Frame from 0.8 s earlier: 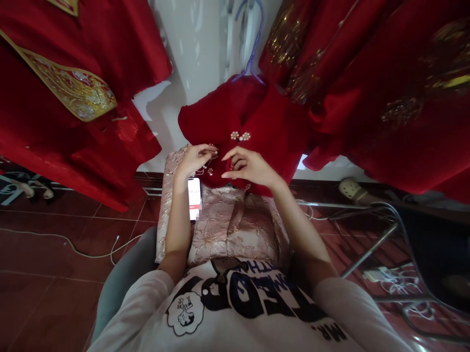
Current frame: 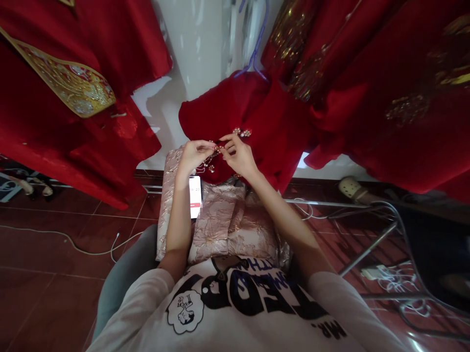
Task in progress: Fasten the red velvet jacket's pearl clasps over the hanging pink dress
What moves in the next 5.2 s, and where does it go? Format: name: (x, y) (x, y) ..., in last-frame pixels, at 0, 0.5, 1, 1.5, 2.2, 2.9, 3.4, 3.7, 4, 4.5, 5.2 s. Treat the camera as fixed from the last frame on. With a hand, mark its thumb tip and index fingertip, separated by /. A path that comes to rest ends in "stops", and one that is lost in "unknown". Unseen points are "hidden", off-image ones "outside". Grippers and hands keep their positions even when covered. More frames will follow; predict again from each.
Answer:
left hand: (213, 151)/(216, 147) (211, 151)/(215, 146) (209, 167)/(212, 166) (210, 176)/(216, 174) (209, 174)/(210, 174) (208, 174)/(214, 174) (213, 173)/(215, 173) (212, 173)/(215, 172) (210, 175)/(212, 169) (208, 174)/(210, 170) (215, 175)/(213, 172)
right hand: (221, 149)/(220, 141) (221, 148)/(219, 142) (230, 162)/(229, 163) (239, 180)/(239, 175) (222, 174)/(217, 174) (223, 177)/(214, 172) (221, 171)/(213, 162) (221, 170)/(214, 164) (224, 175)/(217, 166) (235, 157)/(231, 156) (230, 166)/(227, 167)

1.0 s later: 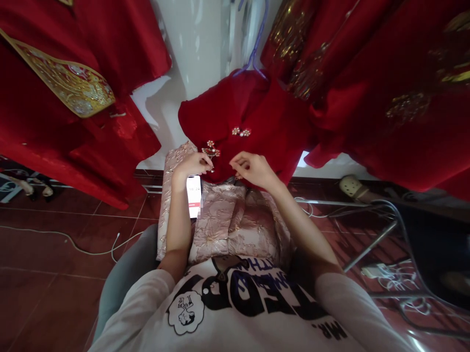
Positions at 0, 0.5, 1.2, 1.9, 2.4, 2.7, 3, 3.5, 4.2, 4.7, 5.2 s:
left hand: (209, 167)/(211, 166) (209, 175)/(216, 174) (208, 173)/(210, 173) (207, 174)/(213, 173) (213, 173)/(215, 172) (211, 173)/(215, 171) (209, 175)/(212, 168) (208, 174)/(210, 169) (214, 174)/(213, 172) (217, 170)/(214, 168) (221, 170)/(218, 165)
right hand: (230, 162)/(229, 162) (239, 179)/(239, 174) (222, 173)/(217, 173) (222, 176)/(214, 171) (221, 170)/(213, 161) (221, 170)/(214, 163) (223, 174)/(217, 166) (235, 156)/(230, 155) (230, 165)/(226, 166) (226, 170)/(224, 167) (225, 169)/(224, 161)

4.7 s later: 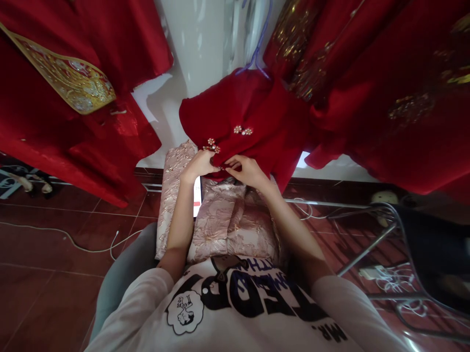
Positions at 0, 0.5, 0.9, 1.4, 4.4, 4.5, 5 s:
pink brocade dress: (229, 220) (229, 220) (229, 220) (229, 220) (232, 207) stops
left hand: (218, 169)/(215, 167) (222, 170)/(219, 165) (213, 145)/(215, 148) (219, 150)/(216, 154) (189, 93)/(187, 125) (184, 97)/(188, 115) (188, 105)/(187, 114)
right hand: (227, 170)/(225, 166) (226, 168)/(225, 161) (230, 173)/(232, 168) (235, 179)/(236, 174) (311, 122)/(305, 130) (313, 115)/(308, 116) (320, 120)/(305, 121)

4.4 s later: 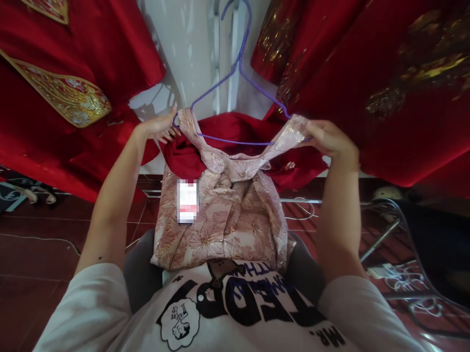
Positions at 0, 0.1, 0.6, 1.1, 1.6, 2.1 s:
left hand: (180, 102)/(180, 133) (176, 106)/(181, 123) (180, 113)/(179, 122) (180, 147)/(179, 151) (214, 152)/(219, 154) (211, 154)/(217, 155)
right hand: (299, 124)/(294, 131) (301, 117)/(295, 118) (308, 121)/(294, 123) (303, 144)/(296, 144) (297, 143)/(298, 136) (316, 139)/(310, 140)

